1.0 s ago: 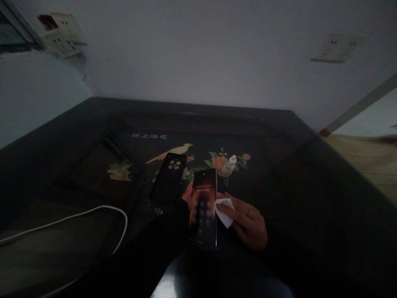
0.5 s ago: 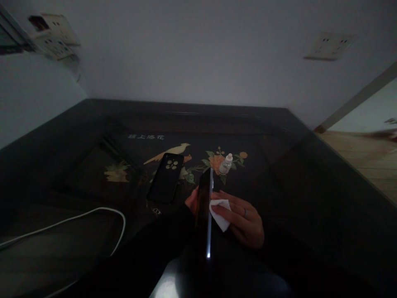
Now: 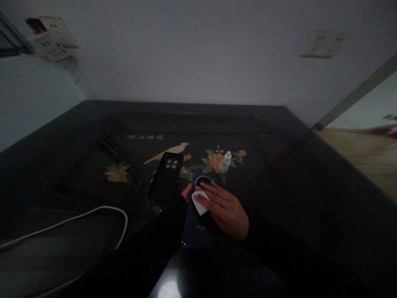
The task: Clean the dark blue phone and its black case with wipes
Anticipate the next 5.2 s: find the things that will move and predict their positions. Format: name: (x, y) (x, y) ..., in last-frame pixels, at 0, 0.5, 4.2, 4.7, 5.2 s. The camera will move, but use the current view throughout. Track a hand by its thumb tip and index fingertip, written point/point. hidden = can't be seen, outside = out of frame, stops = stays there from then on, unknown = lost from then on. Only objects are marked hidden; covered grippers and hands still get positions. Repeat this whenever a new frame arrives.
white wipe: (200, 202) (190, 236) (194, 235) (194, 241) (205, 204)
left hand: (193, 184)/(210, 183) (194, 182)/(216, 188) (193, 183)/(219, 193) (192, 182)/(216, 188) unknown
right hand: (207, 209)/(194, 202) (201, 236)/(188, 234) (204, 231)/(191, 229) (205, 235)/(192, 234) (210, 215)/(196, 211)

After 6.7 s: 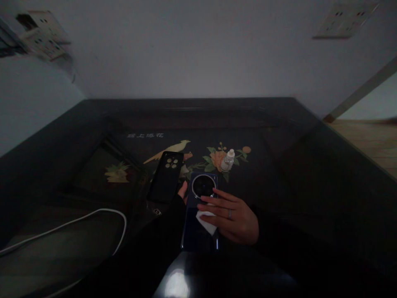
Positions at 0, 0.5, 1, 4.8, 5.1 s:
dark blue phone: hidden hidden (199, 212) hidden (207, 229)
white wipe: (207, 221) (212, 205) (222, 190) (213, 196) (218, 187)
right hand: (216, 224)/(200, 219) (219, 210)/(206, 202) (228, 196)/(216, 191) (224, 202)/(207, 193) (226, 196)/(211, 186)

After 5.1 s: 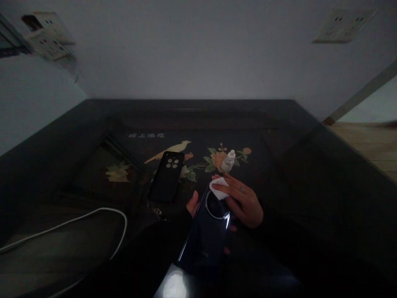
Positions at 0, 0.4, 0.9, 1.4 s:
dark blue phone: (208, 229) (206, 222) stops

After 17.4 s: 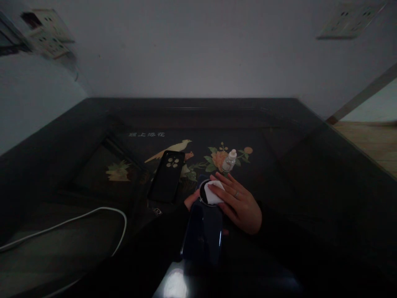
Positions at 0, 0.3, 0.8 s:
white wipe: (215, 192) (215, 189) (231, 181)
right hand: (220, 203)/(208, 188) (222, 200)/(210, 185) (229, 195)/(224, 176)

